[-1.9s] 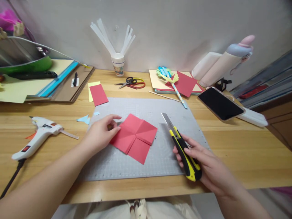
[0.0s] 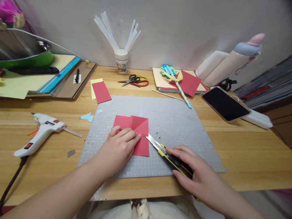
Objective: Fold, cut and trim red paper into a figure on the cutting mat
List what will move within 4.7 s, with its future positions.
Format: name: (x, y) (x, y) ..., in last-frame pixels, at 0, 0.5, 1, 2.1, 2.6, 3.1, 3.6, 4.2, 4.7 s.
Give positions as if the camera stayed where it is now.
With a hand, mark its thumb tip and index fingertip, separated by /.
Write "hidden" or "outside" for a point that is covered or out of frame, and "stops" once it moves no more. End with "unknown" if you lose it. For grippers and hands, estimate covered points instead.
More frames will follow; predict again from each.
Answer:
black and yellow utility knife: (172, 161) (165, 164) (168, 160) (170, 147) (166, 150) (167, 155) (163, 157) (163, 161) (165, 149)
left hand: (136, 142)/(142, 138) (133, 140)/(137, 140) (126, 140)/(133, 134) (128, 142)/(134, 137) (129, 144)/(135, 137) stops
right hand: (175, 168)/(161, 148) (168, 171)/(155, 150) (171, 168)/(157, 149) (174, 153)/(163, 141) (172, 158)/(160, 144) (169, 162)/(157, 148) (168, 164)/(154, 150) (169, 169)/(154, 151) (174, 156)/(159, 143)

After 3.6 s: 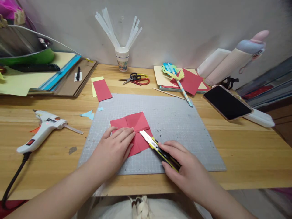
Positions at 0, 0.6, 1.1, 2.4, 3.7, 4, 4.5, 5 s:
black and yellow utility knife: (165, 155) (165, 158) (167, 147) (184, 162) (169, 159) (165, 153) (160, 142) (160, 135)
left hand: (132, 141)/(137, 136) (131, 142)/(137, 136) (131, 141)/(138, 137) (136, 150)/(139, 150) (131, 146)/(138, 139) (124, 143)/(136, 139) (123, 143)/(133, 144) (122, 143)/(133, 145)
right hand: (169, 162)/(156, 147) (170, 166)/(155, 149) (176, 154)/(161, 142) (190, 163)/(176, 152) (177, 166)/(161, 156) (174, 158)/(159, 149) (170, 145)/(155, 140) (168, 136)/(154, 134)

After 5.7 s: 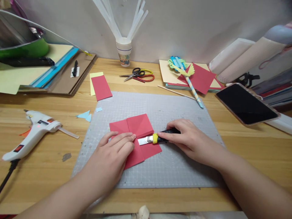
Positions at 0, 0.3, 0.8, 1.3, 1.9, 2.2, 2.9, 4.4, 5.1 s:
folded red paper: (135, 139) (135, 139) (135, 141) (133, 140) (142, 137) (142, 133) (142, 131) (142, 139) (145, 138)
black and yellow utility knife: (162, 137) (186, 135) (188, 116) (194, 118) stops
left hand: (123, 151)/(134, 152) (125, 150)/(134, 151) (115, 140)/(119, 135) (112, 131)/(120, 124) (120, 146)/(123, 127) (139, 154)/(145, 140) (138, 153)/(143, 138) (136, 167)/(136, 170) (138, 161)/(136, 166)
right hand: (172, 137)/(156, 136) (194, 140)/(179, 134) (187, 124)/(183, 112) (142, 163)/(132, 158) (155, 126)/(150, 117) (157, 136)/(148, 132) (146, 156)/(143, 138) (156, 152)/(149, 155) (148, 159)/(143, 160)

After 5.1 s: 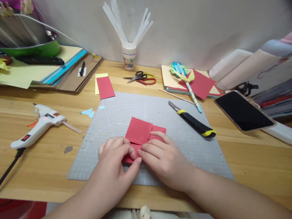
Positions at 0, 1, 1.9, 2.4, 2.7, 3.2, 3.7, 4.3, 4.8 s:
left hand: (135, 158)/(133, 163) (122, 160)/(121, 164) (113, 180)/(129, 163) (114, 179)/(129, 162) (115, 181)/(129, 162) (116, 179)/(130, 161) (113, 182)/(125, 166) stops
right hand: (145, 156)/(140, 157) (141, 154)/(142, 160) (139, 150)/(140, 157) stops

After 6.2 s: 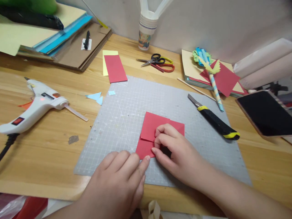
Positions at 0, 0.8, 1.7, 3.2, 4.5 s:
folded red paper: (156, 131) (157, 132) (158, 132) (162, 131) (150, 134)
left hand: (140, 171)/(149, 159) (120, 177)/(138, 163) (149, 170)/(159, 158) (156, 156)/(156, 155) (161, 159)/(162, 161)
right hand: (157, 147)/(159, 153) (158, 147)/(159, 153) (164, 143)/(158, 142) (181, 143)/(181, 138) (177, 154)/(170, 155)

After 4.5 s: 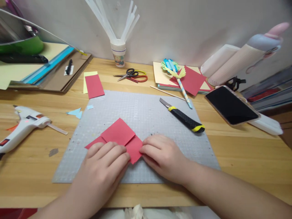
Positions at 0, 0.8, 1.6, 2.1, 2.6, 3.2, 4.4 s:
left hand: (125, 159)/(128, 161) (128, 154)/(123, 161) (127, 152)/(122, 160) (130, 152)/(123, 160) stops
right hand: (143, 153)/(140, 156) (151, 159)/(141, 157) (150, 171)/(140, 156) (150, 171)/(142, 156) (151, 174)/(142, 158) (153, 172)/(141, 156) (149, 171)/(137, 156)

